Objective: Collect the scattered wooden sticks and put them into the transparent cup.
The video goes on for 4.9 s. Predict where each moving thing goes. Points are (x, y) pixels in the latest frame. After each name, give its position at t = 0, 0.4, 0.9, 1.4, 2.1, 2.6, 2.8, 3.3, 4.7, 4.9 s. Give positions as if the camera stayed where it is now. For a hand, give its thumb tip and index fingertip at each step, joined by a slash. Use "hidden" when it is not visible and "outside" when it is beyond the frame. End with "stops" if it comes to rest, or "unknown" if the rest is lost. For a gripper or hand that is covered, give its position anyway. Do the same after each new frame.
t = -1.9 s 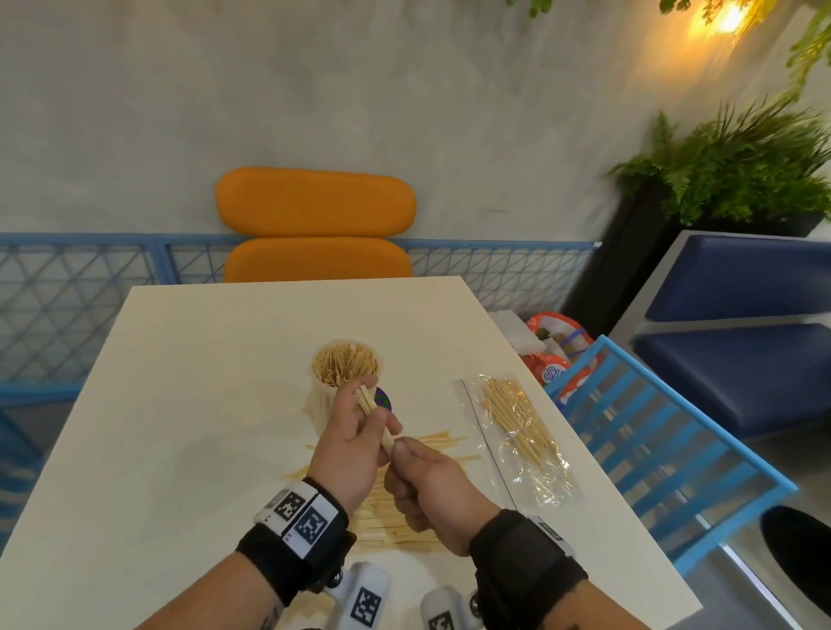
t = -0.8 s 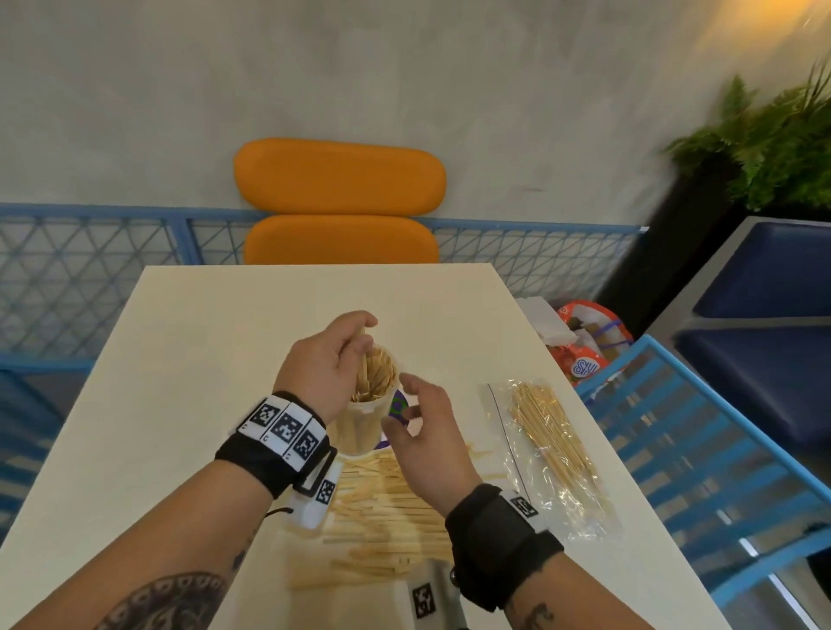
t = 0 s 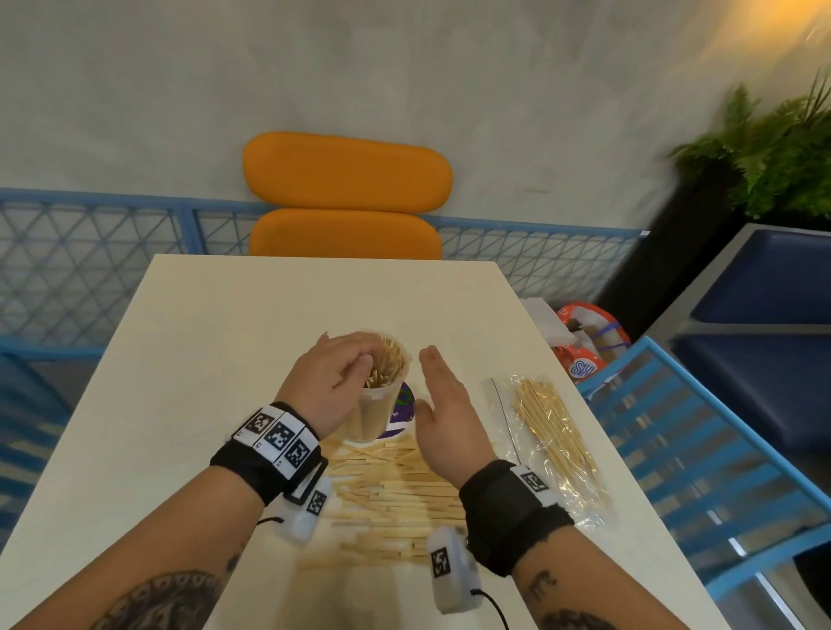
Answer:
bunch of wooden sticks: hidden hidden (374, 462) (424, 412) (452, 468) (398, 492) (368, 487) (354, 481) (433, 457) (431, 453)
left hand: (365, 355)/(385, 344) (315, 408)/(327, 402) (302, 451)/(311, 441) (385, 454)/(392, 437) (438, 495)/(433, 527) (407, 471)/(416, 494) (379, 460)/(381, 492) (361, 458)/(366, 489) (429, 446)/(454, 455) (431, 448)/(450, 473)
right hand: (421, 400)/(422, 349) (410, 444)/(405, 430) (390, 456)/(390, 459) (423, 420)/(412, 434) (471, 428)/(495, 394) (456, 451)/(443, 434) (454, 461)/(449, 443) (450, 477)/(442, 470) (446, 510)/(436, 515) (437, 513)/(439, 526)

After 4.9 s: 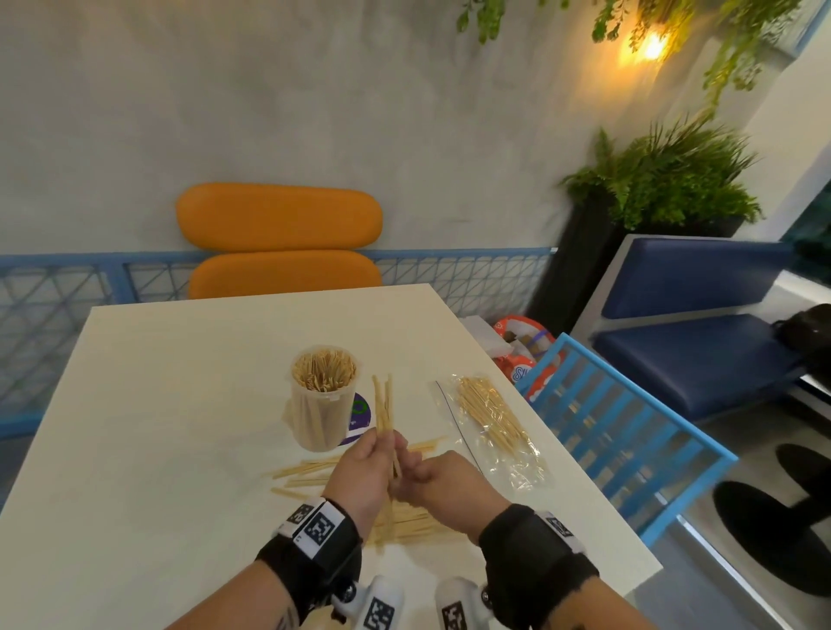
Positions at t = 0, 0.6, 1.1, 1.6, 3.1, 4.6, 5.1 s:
bunch of wooden sticks: (386, 435) (374, 502) (366, 416) (379, 430) hidden hidden hidden
bunch of wooden sticks: hidden hidden hidden hidden hidden (370, 461) (381, 447)
left hand: (385, 431)/(404, 449) (391, 451)/(394, 469) (366, 399)/(381, 396) (372, 401)/(375, 377) (323, 349)/(329, 352) (303, 460)/(319, 449) (382, 480)/(389, 481)
right hand: (396, 482)/(400, 496) (387, 416)/(361, 405) (382, 467)/(377, 489) (393, 458)/(385, 468) (395, 452)/(383, 436) (392, 470)/(392, 486) (386, 438)/(391, 433)

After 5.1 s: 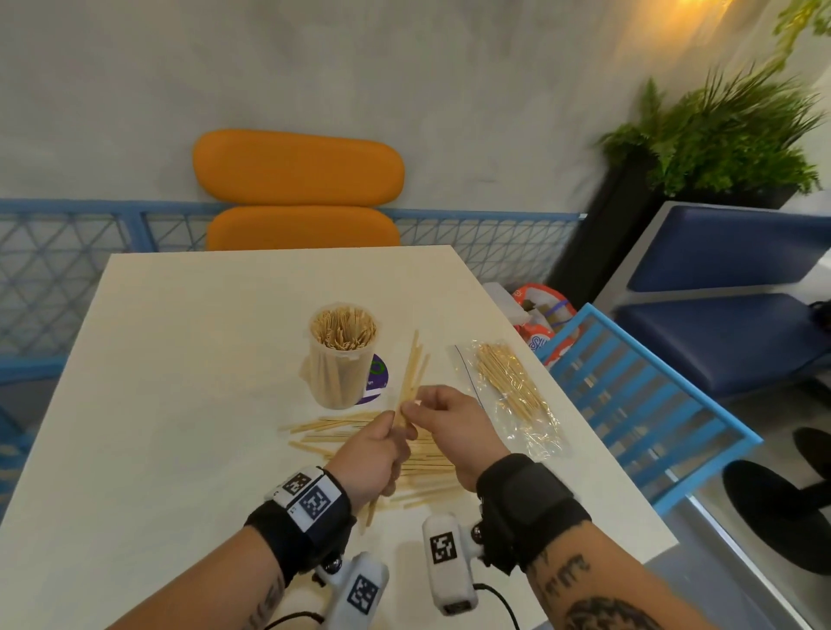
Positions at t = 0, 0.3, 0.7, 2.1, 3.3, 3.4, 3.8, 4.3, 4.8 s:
bunch of wooden sticks: (401, 409) (407, 441) (395, 452) (340, 440) (406, 456) (402, 452) (380, 417) (316, 266) (341, 292)
left hand: (401, 441)/(408, 443) (411, 448)/(419, 460) (405, 424)/(414, 434) (346, 432)/(358, 439) (425, 430)/(429, 444) (418, 426)/(424, 437) (393, 379)/(406, 379) (307, 244)/(325, 239) (343, 286)/(348, 268)
right hand: (407, 400)/(412, 396) (425, 362)/(414, 353) (426, 363)/(422, 343) (453, 491)/(444, 481) (414, 377)/(399, 381) (406, 377)/(396, 365) (386, 346)/(367, 338) (393, 339)/(381, 329) (356, 364)/(361, 317)

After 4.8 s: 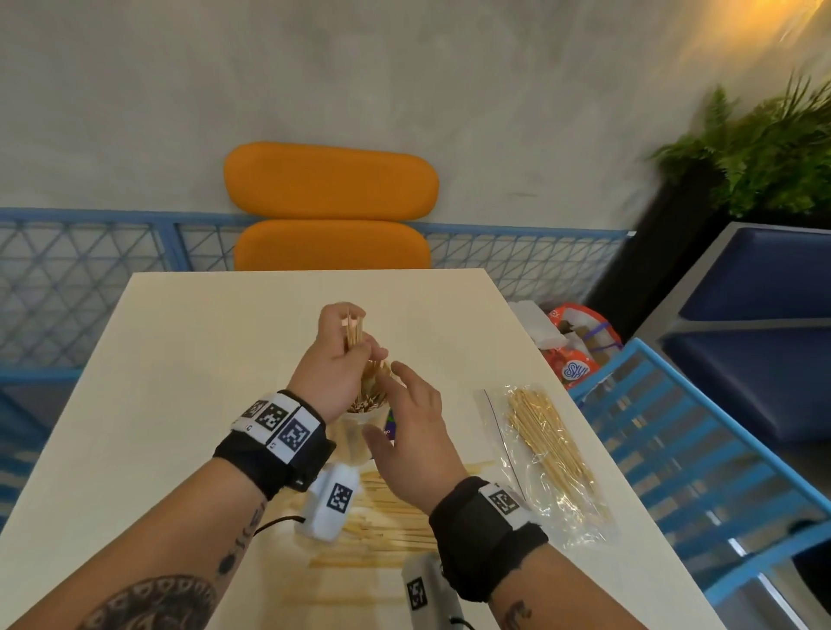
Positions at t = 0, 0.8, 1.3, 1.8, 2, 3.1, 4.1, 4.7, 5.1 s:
bunch of wooden sticks: hidden hidden hidden (349, 592) (367, 577) (352, 539) (395, 514) (379, 512) (375, 468)
left hand: (358, 336)/(365, 315) (378, 387)/(380, 358) (321, 419)/(333, 392) (302, 533)/(311, 516) (309, 532)/(317, 522) (346, 499)/(367, 512) (399, 500)/(415, 519) (385, 474)/(403, 491) (383, 454)/(398, 450)
right hand: (368, 426)/(377, 370) (384, 435)/(382, 369) (430, 519)/(422, 504) (390, 600)/(401, 615) (405, 606)/(421, 619) (468, 510)/(454, 517) (428, 466)/(434, 443) (416, 456)/(406, 434) (388, 507)/(387, 535)

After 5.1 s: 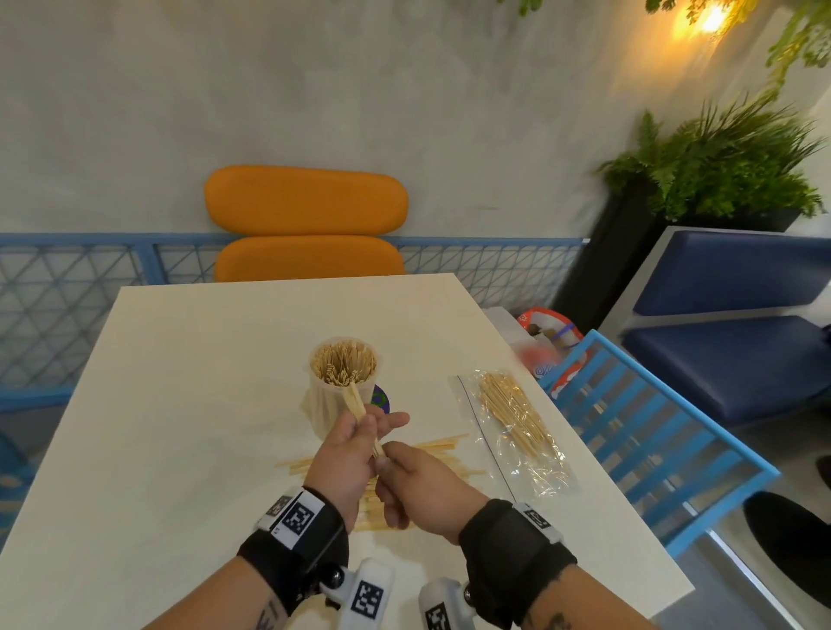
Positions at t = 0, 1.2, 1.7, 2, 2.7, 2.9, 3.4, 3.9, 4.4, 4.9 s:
bunch of wooden sticks: (365, 426) (348, 321) hidden hidden hidden hidden hidden hidden hidden hidden
bunch of wooden sticks: hidden hidden hidden hidden hidden hidden (384, 499) (413, 447) (410, 476) (388, 425)
left hand: (370, 415)/(384, 412) (335, 296)/(354, 272) (349, 345)/(365, 355) (352, 361)/(369, 364) (343, 433)/(356, 427) (335, 470)/(348, 462) (307, 470)/(323, 456) (415, 458)/(425, 477) (420, 485)/(422, 495) (388, 401)/(401, 411)
right hand: (377, 458)/(378, 479) (381, 394)/(391, 359) (363, 398)/(380, 350) (398, 398)/(413, 356) (383, 534)/(387, 509) (384, 527)/(389, 523) (409, 493)/(400, 490) (413, 439)/(411, 449) (434, 411)/(416, 410) (414, 477)/(402, 498)

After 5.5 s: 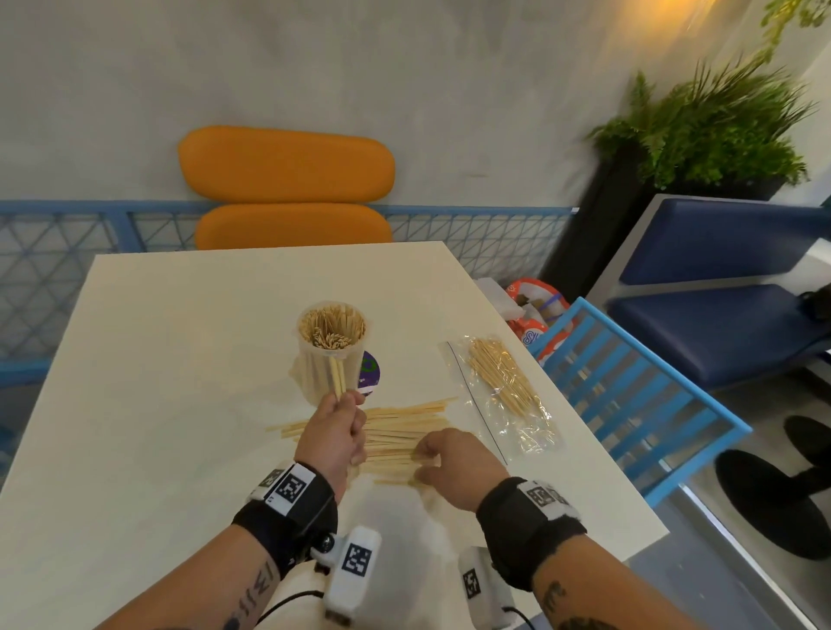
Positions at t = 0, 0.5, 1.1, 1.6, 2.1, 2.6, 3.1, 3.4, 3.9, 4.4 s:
bunch of wooden sticks: (341, 409) (302, 438) (387, 421) (392, 439) (395, 424) (368, 411) (357, 357) (356, 311) (336, 286) hidden
left hand: (348, 397)/(363, 402) (309, 430)/(325, 433) (388, 407)/(405, 408) (401, 424)/(409, 439) (404, 403)/(412, 425) (366, 375)/(380, 382) (350, 331)/(332, 286) (346, 281)/(361, 254) (326, 254)/(340, 237) (339, 311)/(361, 316)
right hand: (416, 468)/(417, 454) (416, 467)/(413, 462) (393, 416)/(398, 425) (424, 356)/(427, 344) (413, 357)/(396, 369) (400, 388)/(394, 376) (383, 379)/(369, 400) (368, 330)/(359, 333) (336, 344)/(364, 303) (347, 345)/(359, 306)

